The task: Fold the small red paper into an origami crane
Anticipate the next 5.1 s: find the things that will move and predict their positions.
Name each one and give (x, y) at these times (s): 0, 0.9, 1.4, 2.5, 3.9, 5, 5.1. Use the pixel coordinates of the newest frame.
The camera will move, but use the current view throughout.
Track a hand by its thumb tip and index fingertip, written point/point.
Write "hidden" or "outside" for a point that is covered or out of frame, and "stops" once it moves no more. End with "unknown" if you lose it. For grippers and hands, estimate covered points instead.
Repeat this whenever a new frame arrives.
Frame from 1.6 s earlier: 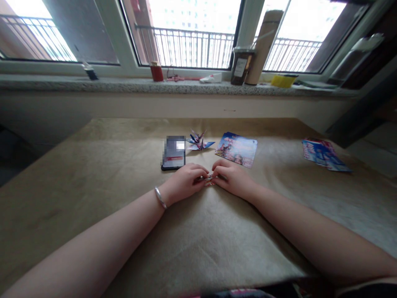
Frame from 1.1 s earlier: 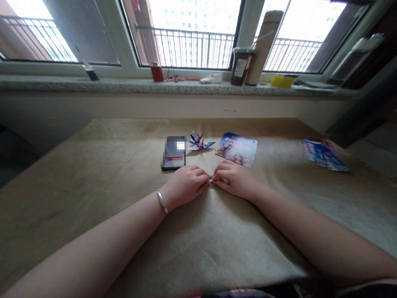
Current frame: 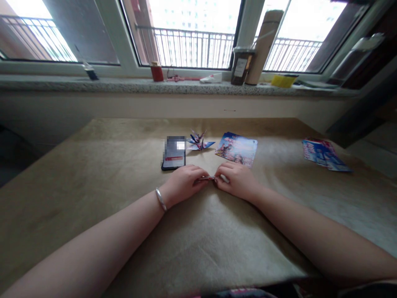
small red origami paper: (210, 179) (210, 175) (210, 174) (209, 170) (210, 177) (210, 181) (211, 181)
left hand: (208, 182)/(208, 180) (206, 171)/(205, 173) (206, 172)/(204, 165) (209, 177)/(210, 178) (211, 180)/(212, 184) (211, 185)/(213, 189) (210, 185)/(212, 189)

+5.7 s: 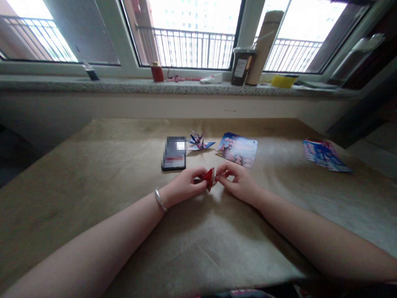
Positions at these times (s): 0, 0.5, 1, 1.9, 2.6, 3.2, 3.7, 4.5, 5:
small red origami paper: (210, 178) (209, 177) (209, 178) (207, 175) (206, 174) stops
left hand: (210, 183)/(212, 186) (209, 184)/(213, 182) (213, 183)/(214, 186) (214, 183)/(212, 184) (214, 180)/(210, 181) (214, 177)/(209, 180) (212, 177)/(209, 180) stops

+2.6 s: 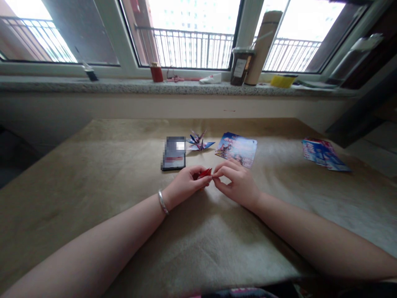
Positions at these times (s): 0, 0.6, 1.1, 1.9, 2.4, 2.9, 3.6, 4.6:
left hand: (213, 179)/(210, 181) (213, 177)/(209, 180) (211, 177)/(208, 180) (210, 177)/(207, 180) (210, 175)/(206, 182) (212, 176)/(212, 168) (211, 177)/(213, 176) (208, 177)/(209, 175)
right hand: (216, 178)/(215, 181) (215, 178)/(216, 181) (213, 181)/(216, 183) (211, 179)/(214, 181) (211, 180)/(213, 179) (212, 178)/(214, 180) (213, 180)/(214, 178) (216, 171)/(219, 173)

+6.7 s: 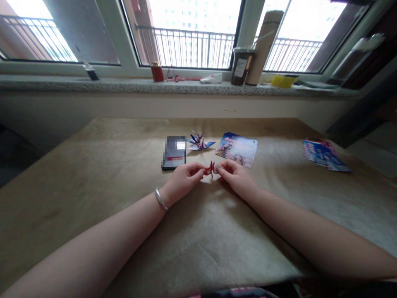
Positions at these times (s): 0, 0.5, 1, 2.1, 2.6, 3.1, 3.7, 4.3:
left hand: (206, 172)/(210, 172) (203, 165)/(200, 169) (204, 169)/(203, 172) (206, 167)/(203, 168) (209, 170)/(209, 172) stops

